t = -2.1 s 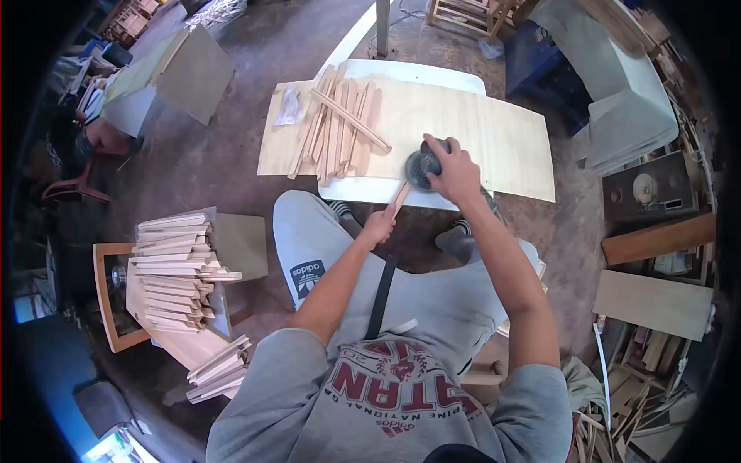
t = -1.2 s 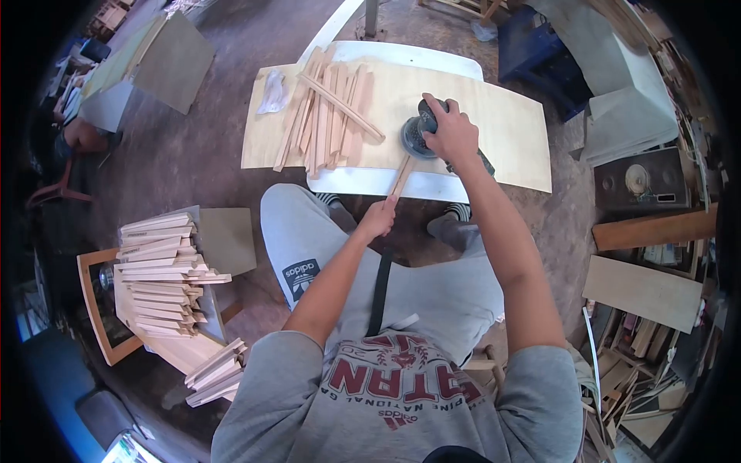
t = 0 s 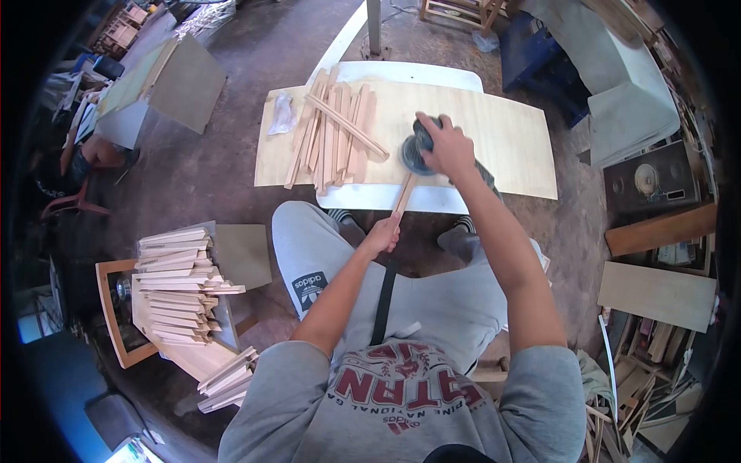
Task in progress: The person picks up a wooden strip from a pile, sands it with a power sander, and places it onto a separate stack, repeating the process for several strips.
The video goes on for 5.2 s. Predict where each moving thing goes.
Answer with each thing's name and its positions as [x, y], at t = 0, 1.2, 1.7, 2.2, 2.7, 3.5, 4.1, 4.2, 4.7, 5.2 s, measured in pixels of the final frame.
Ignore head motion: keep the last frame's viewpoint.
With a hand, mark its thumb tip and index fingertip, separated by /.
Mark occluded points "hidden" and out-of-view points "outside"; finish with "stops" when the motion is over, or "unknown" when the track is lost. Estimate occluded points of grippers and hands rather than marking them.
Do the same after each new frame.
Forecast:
dark green power sander: [423, 150] [450, 152] [452, 153] [452, 159] [455, 158] [401, 177] [410, 165] [404, 177] [406, 181] [416, 138]
light wooden strip: [409, 188] [166, 350] [190, 349] stops
light wooden strip: [347, 125] [347, 125] [347, 125] [350, 126] [400, 187] [399, 190] [401, 188] [399, 189] [401, 183] [397, 183]
left hand: [397, 210]/[396, 232] [187, 347]/[182, 351] [185, 306]/[176, 308] [380, 143]/[367, 147] [395, 204]/[395, 209] [394, 210]/[396, 227] stops
right hand: [427, 155]/[419, 117] [453, 142]/[458, 108] [453, 147]/[460, 110] [456, 157]/[461, 120] [458, 156]/[464, 120] [413, 187]/[398, 148] [418, 172]/[410, 131] [417, 187]/[405, 146] [417, 192]/[408, 150] [424, 140]/[419, 102]

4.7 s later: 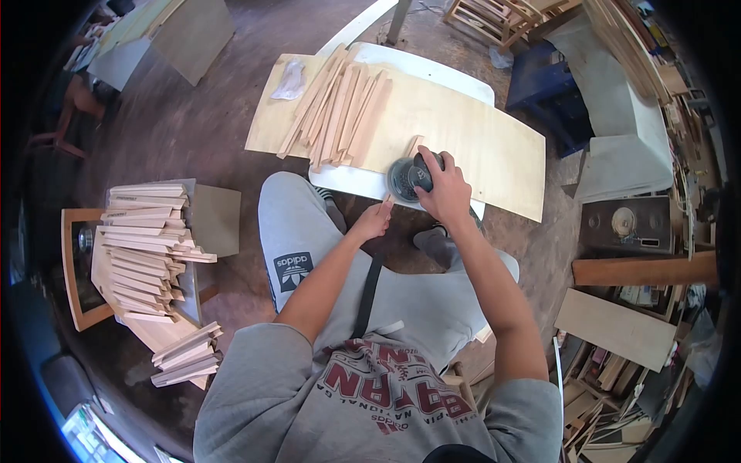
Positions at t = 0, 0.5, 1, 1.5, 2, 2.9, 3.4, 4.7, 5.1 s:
dark green power sander: [412, 176] [429, 136] [404, 168] [416, 159] [478, 165] [462, 167] [435, 151] [422, 147] [414, 131]
left hand: [390, 200]/[388, 217] [387, 198]/[386, 215] [387, 200]/[386, 216] [388, 198]/[386, 213] [395, 170]/[392, 166] [387, 202]/[385, 213] [387, 204]/[379, 209] unknown
right hand: [420, 189]/[422, 146] [436, 140]/[441, 102] [412, 182]/[409, 139] [423, 173]/[421, 132] [479, 168]/[490, 135] [466, 177]/[474, 137] [440, 158]/[434, 118] [429, 155]/[428, 112] [421, 136]/[419, 96]

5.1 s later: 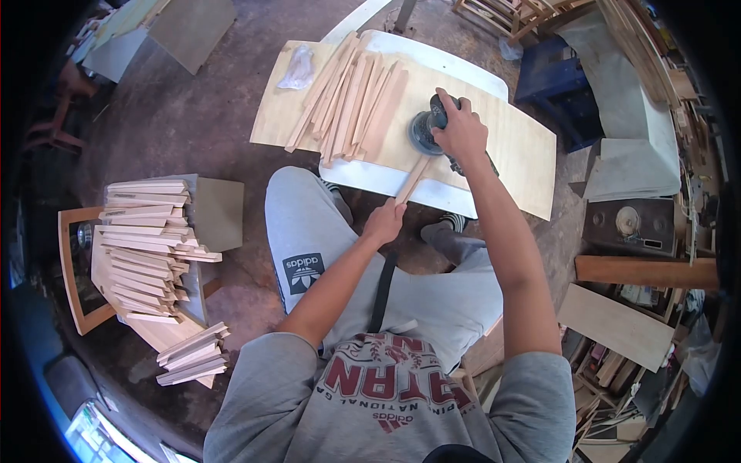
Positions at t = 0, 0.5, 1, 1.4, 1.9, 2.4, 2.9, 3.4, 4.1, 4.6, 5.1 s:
dark green power sander: [432, 127] [445, 129] [481, 134] [456, 153] [447, 137] [451, 129] [464, 149] [481, 156] [477, 159] [484, 165] [465, 169]
light wooden strip: [412, 179] [415, 178] [416, 177] [414, 180] [413, 183] [415, 181] [414, 183] [145, 327] [151, 319] stops
light wooden strip: hidden hidden hidden [387, 113] [387, 113] [387, 113] [387, 113] [387, 113] [387, 113] [391, 122] [410, 172]
left hand: [403, 204]/[393, 209] [404, 205]/[394, 210] [403, 203]/[392, 208] [403, 206]/[392, 210] [402, 206]/[392, 210] [402, 207]/[392, 213] [403, 207]/[393, 211] [158, 303]/[155, 300] [329, 153]/[322, 146] [382, 163]/[379, 150] [394, 198]/[392, 210]
right hand: [439, 133]/[439, 91] [450, 135]/[452, 94] [483, 135]/[486, 100] [461, 162]/[459, 120] [455, 141]/[452, 101] [454, 137]/[457, 98] [470, 147]/[481, 118] [492, 149]/[504, 118] [483, 155]/[498, 124] [489, 164]/[505, 134] [471, 180]/[480, 138]

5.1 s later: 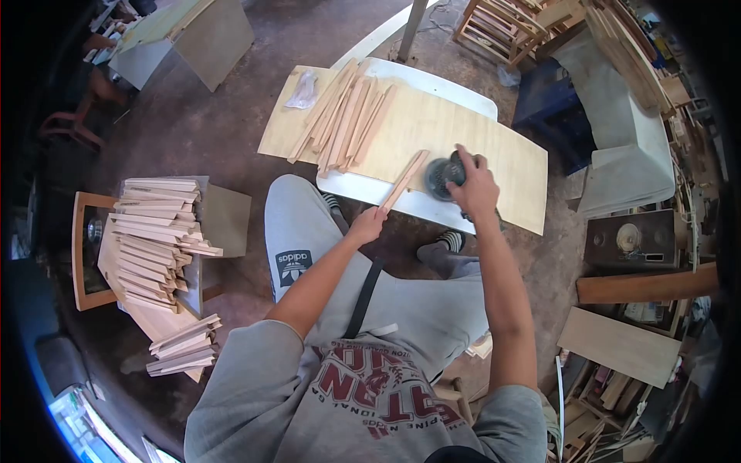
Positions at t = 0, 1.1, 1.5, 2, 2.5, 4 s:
dark green power sander: [446, 176] [405, 174] [400, 183] [429, 174] [437, 182] [432, 154]
left hand: [384, 208]/[383, 221] [394, 222]/[389, 222] [395, 222]/[392, 221] [399, 226]/[395, 227] [398, 214]/[396, 226] [399, 220]/[394, 230]
right hand: [452, 187]/[459, 147] [413, 193]/[406, 151] [410, 202]/[403, 159] [432, 185]/[432, 145] [445, 200]/[446, 160] [437, 160]/[440, 124]

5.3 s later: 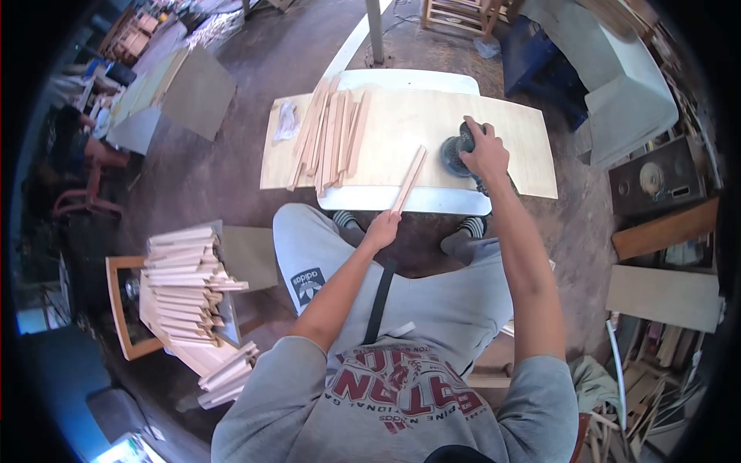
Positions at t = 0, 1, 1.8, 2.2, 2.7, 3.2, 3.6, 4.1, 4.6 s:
dark green power sander: [461, 153] [414, 157] [395, 175] [467, 151] [465, 154] [458, 158] [462, 160] [464, 162] [450, 169]
light wooden strip: [406, 185] [403, 194] [400, 200] [223, 185] [179, 338] [186, 341] stops
light wooden strip: [359, 133] [359, 133] [359, 133] [359, 133] [359, 133] [359, 133] [360, 128] [394, 147] [407, 180]
left hand: [397, 213]/[396, 220] [398, 216]/[393, 222] [395, 219]/[391, 224] [249, 233]/[256, 232] [195, 336]/[193, 342] [343, 169]/[336, 162] [359, 161]/[357, 154] [386, 183]/[369, 178] [388, 215]/[387, 216]
right hand: [467, 155]/[466, 118] [423, 162]/[407, 126] [405, 184]/[385, 154] [475, 140]/[475, 107] [474, 143]/[476, 111] [465, 154]/[468, 120] [470, 161]/[471, 125] [472, 162]/[474, 126] [456, 169]/[455, 132]

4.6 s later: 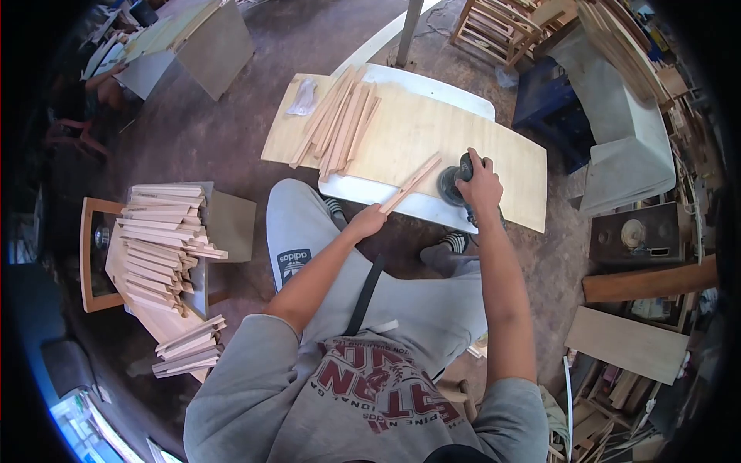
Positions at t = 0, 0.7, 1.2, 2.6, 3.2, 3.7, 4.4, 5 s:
dark green power sander: [457, 183] [420, 173] [426, 164] [398, 182] [408, 188] [419, 182] [432, 160] [429, 165]
light wooden strip: [410, 184] [407, 196] [407, 194] [402, 202] stops
right hand: [464, 184]/[471, 150] [427, 181]/[421, 141] [431, 169]/[426, 132] [405, 192]/[396, 151] [416, 197]/[405, 157] [425, 188]/[418, 149] [436, 165]/[435, 128] [431, 171]/[428, 136]

